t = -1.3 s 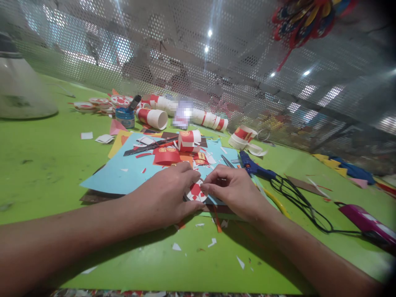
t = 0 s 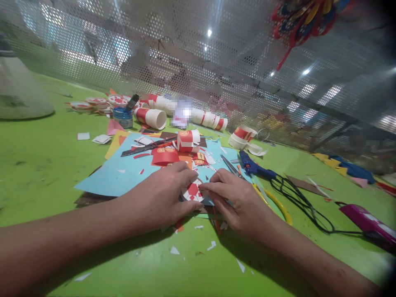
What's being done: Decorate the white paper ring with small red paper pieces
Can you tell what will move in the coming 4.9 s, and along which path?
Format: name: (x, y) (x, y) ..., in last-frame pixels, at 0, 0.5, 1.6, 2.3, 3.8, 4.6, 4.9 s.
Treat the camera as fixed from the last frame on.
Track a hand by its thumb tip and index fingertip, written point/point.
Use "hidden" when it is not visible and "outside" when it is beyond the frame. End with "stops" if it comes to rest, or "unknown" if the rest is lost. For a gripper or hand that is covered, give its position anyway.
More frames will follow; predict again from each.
white paper ring with red decorations: (194, 191) (194, 191) (194, 187) (195, 186) (201, 181) (200, 188) (201, 191)
left hand: (199, 201)/(194, 192) (200, 202)/(195, 189) (202, 197)/(199, 186) (201, 196)/(198, 184) (203, 194)/(206, 164) (199, 200)/(205, 175) (200, 203)/(206, 180)
right hand: (210, 192)/(206, 206) (214, 190)/(209, 203) (213, 193)/(202, 194) (222, 185)/(209, 183) (209, 180)/(212, 192) (205, 194)/(209, 199) (202, 198)/(210, 200)

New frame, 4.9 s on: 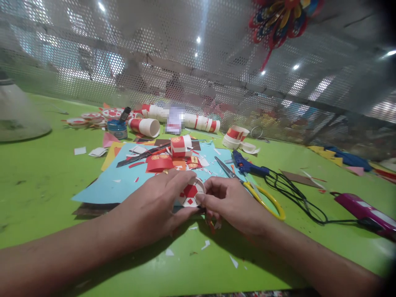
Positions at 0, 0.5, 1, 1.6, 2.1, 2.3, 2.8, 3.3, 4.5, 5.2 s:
white paper ring with red decorations: (192, 193) (192, 192) (192, 193) (191, 193) (189, 190) (188, 189) (186, 186) (183, 183) (179, 178) (177, 176)
blue hot glue gun: (246, 165) (246, 165) (246, 165) (246, 165) (246, 165) (246, 165) (246, 165) (242, 161) (257, 145) (224, 166)
left hand: (192, 205)/(196, 182) (192, 205)/(195, 183) (193, 204)/(194, 186) (193, 206)/(193, 186) (190, 200)/(194, 178) (191, 199)/(193, 176) (192, 194)/(191, 173) (192, 191)/(187, 173) (186, 186)/(183, 170) (180, 182)/(178, 174)
right hand: (194, 200)/(202, 201) (193, 200)/(202, 202) (193, 202)/(203, 203) (197, 199)/(201, 202) (207, 178)/(207, 186) (215, 170)/(215, 178) (219, 167)/(216, 172) (240, 153)/(238, 158) (255, 155)/(252, 150) (225, 177)/(226, 192)

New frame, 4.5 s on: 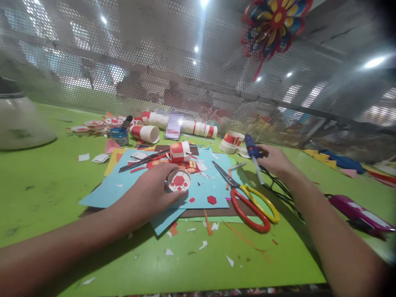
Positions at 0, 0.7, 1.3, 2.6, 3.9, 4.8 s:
blue hot glue gun: (252, 149) (218, 170) (214, 173) (215, 171) (213, 175) (240, 146)
left hand: (184, 189)/(182, 174) (179, 186)/(177, 178) (180, 190)/(180, 176) (181, 189)/(180, 178) (179, 189)/(174, 188) (181, 189)/(172, 189)
right hand: (250, 160)/(247, 154) (220, 179)/(222, 194) (215, 183)/(222, 199) (214, 179)/(223, 198) (212, 185)/(221, 200) (235, 154)/(236, 169)

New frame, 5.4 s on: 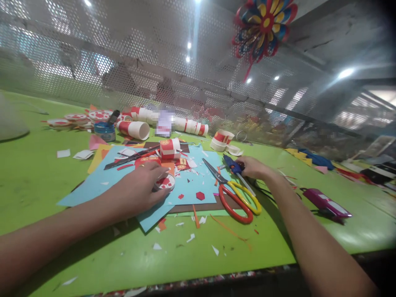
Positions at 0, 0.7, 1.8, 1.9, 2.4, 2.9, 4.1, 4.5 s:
white paper ring with red decorations: (166, 181) (167, 182) (167, 181) (168, 181) (166, 173) (173, 180) (177, 187) (176, 188)
small red paper piece: (181, 196) (181, 196) hidden hidden hidden (187, 185) stops
left hand: (170, 187)/(167, 181) (171, 187)/(165, 183) (171, 185)/(168, 180) (172, 185)/(169, 180) (172, 177)/(170, 172) (176, 188)/(177, 166) (175, 196)/(182, 166) (174, 197)/(182, 166)
right hand: (232, 169)/(234, 168) (186, 197)/(185, 201) (189, 195)/(187, 200) (190, 193)/(185, 197) (188, 188)/(182, 194) (190, 185)/(184, 173) (188, 187)/(187, 178) (188, 187)/(188, 183)

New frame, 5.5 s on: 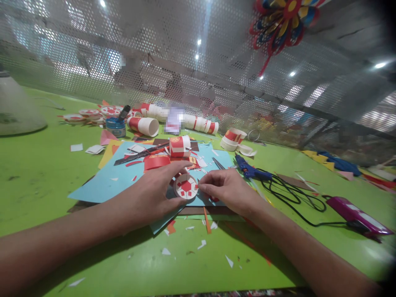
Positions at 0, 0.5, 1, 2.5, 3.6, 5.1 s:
right hand: (200, 188)/(199, 193) (199, 188)/(200, 195) (199, 189)/(200, 194) (199, 198)/(197, 198) (198, 189)/(197, 195) (199, 184)/(193, 190)

